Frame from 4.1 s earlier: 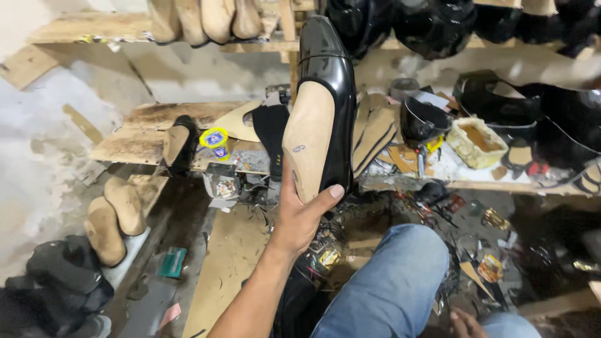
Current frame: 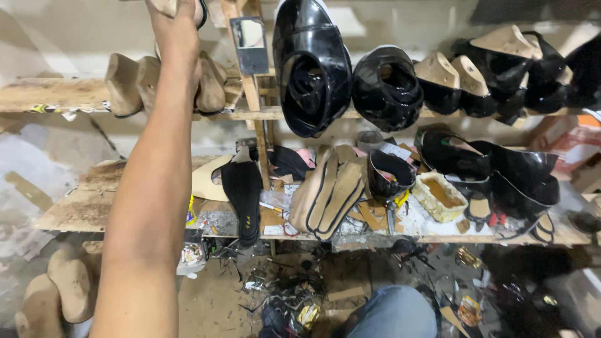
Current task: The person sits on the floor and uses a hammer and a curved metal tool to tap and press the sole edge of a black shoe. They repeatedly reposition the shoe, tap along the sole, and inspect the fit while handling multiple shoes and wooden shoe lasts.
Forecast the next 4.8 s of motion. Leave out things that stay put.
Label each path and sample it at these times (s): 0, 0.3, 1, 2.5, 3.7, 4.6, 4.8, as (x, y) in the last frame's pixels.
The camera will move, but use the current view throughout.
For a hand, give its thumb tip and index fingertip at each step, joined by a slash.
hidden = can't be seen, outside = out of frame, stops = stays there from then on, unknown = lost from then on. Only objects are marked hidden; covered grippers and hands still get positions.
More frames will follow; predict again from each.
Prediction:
wooden shoe last with insole: hidden (212, 56) outside outside outside outside outside

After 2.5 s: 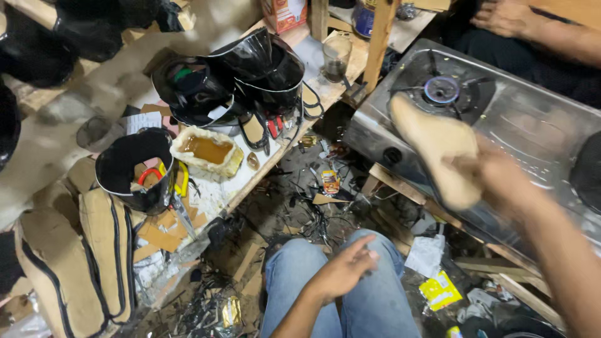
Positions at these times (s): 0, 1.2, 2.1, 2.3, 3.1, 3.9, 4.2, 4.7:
wooden shoe last with insole: (436, 150) outside (326, 296) (315, 297) (332, 282) (327, 293) stops
black shoe upper with dark lining: (136, 169) (136, 169) (136, 169) (136, 169) (136, 169) (136, 169) (128, 154) (110, 128)
left hand: (374, 258)/(373, 238) outside (290, 331)/(277, 285) (286, 328)/(272, 287) (117, 335)/(115, 324) (180, 193)/(140, 171) (146, 186)/(117, 179) (130, 195)/(107, 204)
right hand: (446, 160)/(444, 143) (362, 312)/(345, 290) (371, 292)/(375, 264) (352, 319)/(352, 265) (366, 270)/(364, 251) (364, 269)/(361, 259) (367, 261)/(362, 256) (359, 256)/(355, 251)

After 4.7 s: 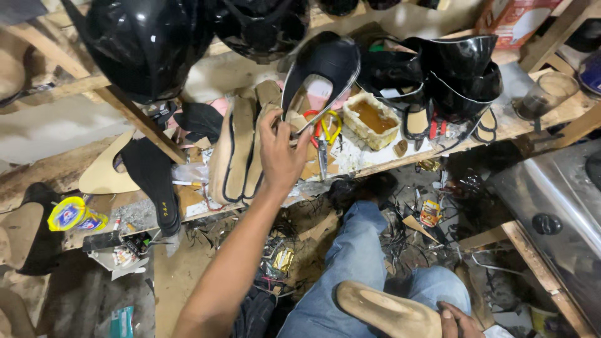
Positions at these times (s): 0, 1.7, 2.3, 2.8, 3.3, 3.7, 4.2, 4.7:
wooden shoe last with insole: (390, 311) (390, 303) (403, 312) stops
black shoe upper with dark lining: (320, 73) (335, 101) stops
black shoe upper with white toe edge: hidden outside (555, 306) outside outside outside outside outside
left hand: (310, 130)/(294, 127) outside (504, 285)/(524, 266) (441, 210)/(449, 198) (310, 221)/(313, 218) (289, 250)/(288, 251) (287, 254)/(288, 254) (337, 227)/(340, 213)
right hand: (447, 304)/(443, 296) (448, 293)/(462, 272) outside outside outside outside outside outside

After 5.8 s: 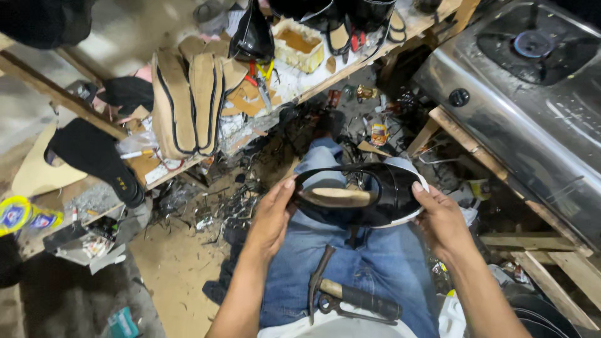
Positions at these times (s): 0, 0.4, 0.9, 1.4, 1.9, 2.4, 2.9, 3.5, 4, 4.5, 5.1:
wooden shoe last with insole: (342, 196) (342, 196) (356, 215) (363, 223) (361, 223) (353, 223) (352, 223) (353, 224) (319, 205) (323, 184) (271, 159)
black shoe upper with white toe edge: (362, 195) (363, 208) (367, 214) (376, 222) (373, 220) (368, 221) (365, 222) (368, 222) (365, 195) (325, 180) (272, 154)
left hand: (290, 184)/(301, 175) (309, 199)/(303, 189) (324, 220)/(305, 196) (329, 225)/(313, 204) (328, 227)/(312, 204) (320, 229)/(307, 209) (316, 231)/(303, 211) (310, 234)/(301, 215) (391, 232)/(373, 190) (346, 190)/(310, 155) (262, 136)/(255, 122)
right hand: (415, 187)/(403, 187) (409, 203)/(402, 204) (422, 214)/(412, 212) (438, 218)/(432, 211) (431, 220)/(427, 215) (425, 218)/(423, 213) (421, 216)/(419, 212) (432, 216)/(428, 210) (425, 197)/(428, 188) (355, 216)/(363, 152) (333, 284)/(332, 272)

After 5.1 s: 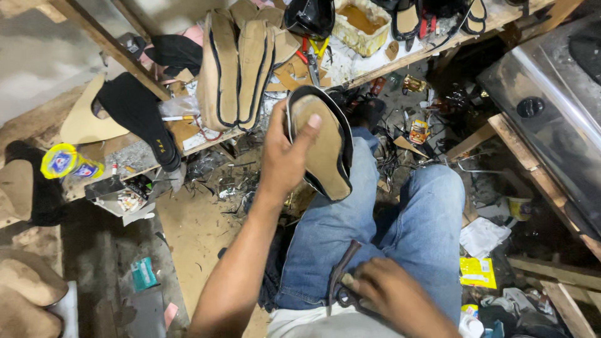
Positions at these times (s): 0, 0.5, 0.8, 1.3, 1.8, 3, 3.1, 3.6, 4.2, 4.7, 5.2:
wooden shoe last with insole: (319, 146) (337, 142) (346, 147) (359, 173) (386, 206) (376, 208) (375, 205) (365, 186) (362, 199) (354, 198) (355, 190)
black shoe upper with white toe edge: (321, 141) (338, 137) (347, 143) (401, 195) (407, 229) (378, 200) (378, 197) (358, 179) (361, 190) (356, 187) (350, 181)
metal lasting pincers: (347, 299) (350, 301) (354, 284) (408, 281) (486, 276) (398, 205) (399, 201) (398, 192) (382, 192) (371, 186) (372, 200)
left hand: (315, 120)/(308, 103) (334, 102)/(335, 85) (343, 115)/(342, 92) (417, 205)/(418, 171) (433, 257)/(458, 237) (380, 200)/(395, 175) (381, 198)/(393, 174) (364, 181)/(368, 157) (354, 193)/(370, 169) (357, 206)/(359, 151) (347, 174)/(347, 154)
right hand: (356, 281)/(357, 269) (357, 320)/(363, 307) (365, 291)/(372, 292) (446, 266)/(437, 259) (493, 300)/(496, 321) (409, 226)/(412, 213) (424, 231)/(430, 220) (435, 229)/(425, 200) (402, 226)/(414, 221) (392, 216)/(390, 198) (410, 244)/(402, 210)

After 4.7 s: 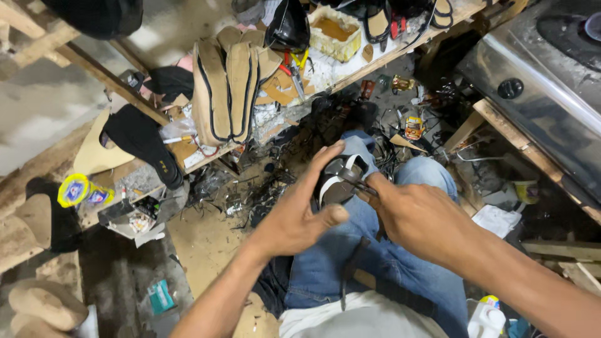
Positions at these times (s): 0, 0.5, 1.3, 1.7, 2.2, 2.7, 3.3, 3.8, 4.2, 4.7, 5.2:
wooden shoe last with insole: (338, 191) (339, 184) (348, 144) (364, 157) (360, 161) (355, 162) (337, 178) (337, 183) (329, 181) (376, 197) (372, 252)
black shoe upper with white toe edge: (338, 180) (333, 176) (346, 139) (364, 148) (361, 152) (355, 151) (339, 171) (339, 177) (331, 176) (351, 205) (373, 232)
cobbler's hammer with black grip: (383, 285) (383, 285) (385, 265) (437, 144) (423, 178) (397, 178) (355, 280) (355, 280) (355, 280) (355, 280) hidden
metal lasting pincers: (358, 180) (362, 195) hidden hidden hidden hidden hidden hidden hidden hidden hidden
left hand: (341, 198)/(337, 146) (328, 169)/(328, 151) (335, 96)/(335, 85) (358, 128)/(358, 105) (369, 152)/(357, 108) (356, 155)/(340, 115) (295, 153)/(299, 138) (302, 161)/(298, 141) (296, 161)/(288, 140) (307, 166)/(310, 145) (347, 202)/(358, 197)
right hand: (380, 206)/(376, 189) (403, 232)/(392, 200) (379, 261)/(371, 246) (431, 160)/(423, 180) (392, 175)/(392, 173) (386, 185)/(387, 184) (402, 234)/(410, 184) (386, 215)/(390, 187) (377, 213)/(386, 186) (400, 230)/(396, 207) (406, 206)/(390, 196)

